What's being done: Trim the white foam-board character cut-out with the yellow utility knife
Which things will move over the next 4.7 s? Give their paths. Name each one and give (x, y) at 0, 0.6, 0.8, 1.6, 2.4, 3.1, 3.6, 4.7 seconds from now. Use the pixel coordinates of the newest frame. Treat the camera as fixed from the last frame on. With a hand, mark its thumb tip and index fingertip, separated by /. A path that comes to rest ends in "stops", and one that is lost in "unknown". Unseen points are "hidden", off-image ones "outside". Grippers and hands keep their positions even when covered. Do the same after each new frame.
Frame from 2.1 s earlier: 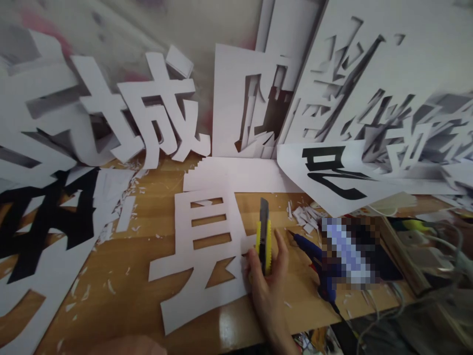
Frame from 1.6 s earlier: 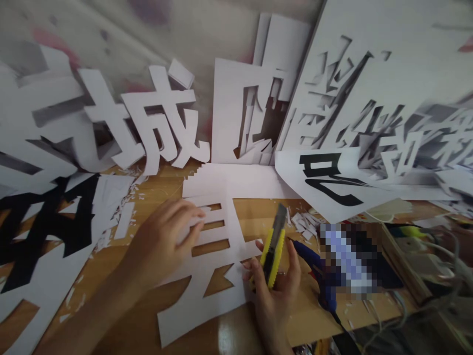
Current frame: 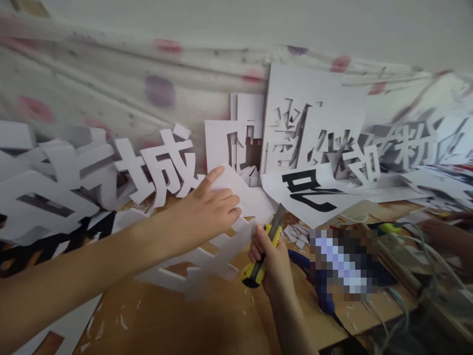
white foam-board character cut-out: (207, 247) (195, 231) (186, 224) (188, 215) (190, 209) (191, 211) (194, 211) (193, 215)
yellow utility knife: (264, 251) (258, 256) (248, 254) (234, 245) (230, 243) (229, 245) (232, 245) (229, 250)
left hand: (224, 207)/(231, 215) (239, 190)/(214, 187) (239, 197)/(221, 192) (246, 206)/(234, 205) (242, 205)/(248, 205) (243, 206)/(248, 206) (254, 219)/(255, 203) (247, 211)/(242, 212)
right hand: (256, 221)/(260, 237) (260, 229)/(258, 237) (242, 246)/(239, 249) (231, 247)/(229, 247) (229, 250)/(227, 250) (230, 252)/(227, 251) stops

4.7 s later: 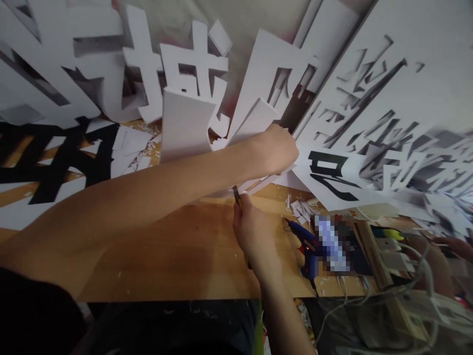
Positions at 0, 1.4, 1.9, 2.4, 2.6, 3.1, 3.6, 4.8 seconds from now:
white foam-board character cut-out: (214, 153) (238, 185) (235, 185) (215, 140) (210, 140) (204, 139) (224, 140) (231, 129)
yellow utility knife: (238, 202) hidden (272, 218) (272, 193) (275, 194) (272, 194) (271, 198) (265, 200)
left hand: (277, 170)/(270, 169) (260, 75)/(246, 110) (259, 89)/(241, 118) (192, 32)/(194, 60) (178, 22)/(183, 56) (169, 12)/(178, 51) unknown

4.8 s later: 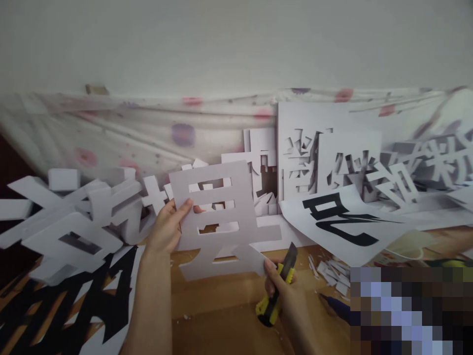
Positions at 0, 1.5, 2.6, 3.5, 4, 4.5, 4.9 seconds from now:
white foam-board character cut-out: (220, 235) (214, 234) (249, 246) (258, 246) (263, 247) stops
yellow utility knife: (276, 289) hidden outside outside outside outside outside
left hand: (195, 198)/(192, 200) (183, 214)/(178, 220) (242, 231)/(237, 232) (256, 239)/(248, 242) (261, 241)/(254, 246) (259, 240)/(252, 248) (261, 241)/(252, 250)

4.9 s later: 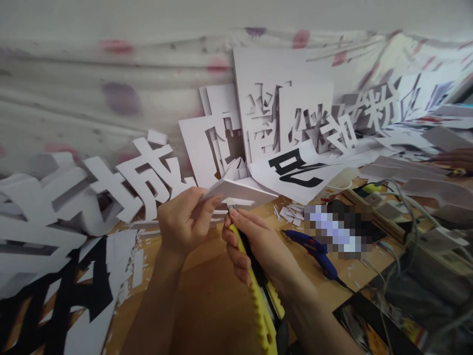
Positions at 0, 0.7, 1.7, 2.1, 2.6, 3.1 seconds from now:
white foam-board character cut-out: (220, 199) (221, 198) (202, 220) (201, 224) (199, 221) (203, 221)
yellow utility knife: (256, 282) (252, 280) (254, 250) (252, 248) (247, 246) (243, 247)
left hand: (216, 195)/(209, 205) (216, 194)/(210, 204) (157, 165)/(173, 176) (161, 166)/(178, 178) (160, 166)/(169, 176) (174, 169)/(166, 182)
right hand: (226, 205)/(225, 223) (223, 203)/(223, 220) (237, 205)/(249, 228) (235, 207)/(251, 233) (233, 205)/(245, 222) (234, 203)/(245, 226)

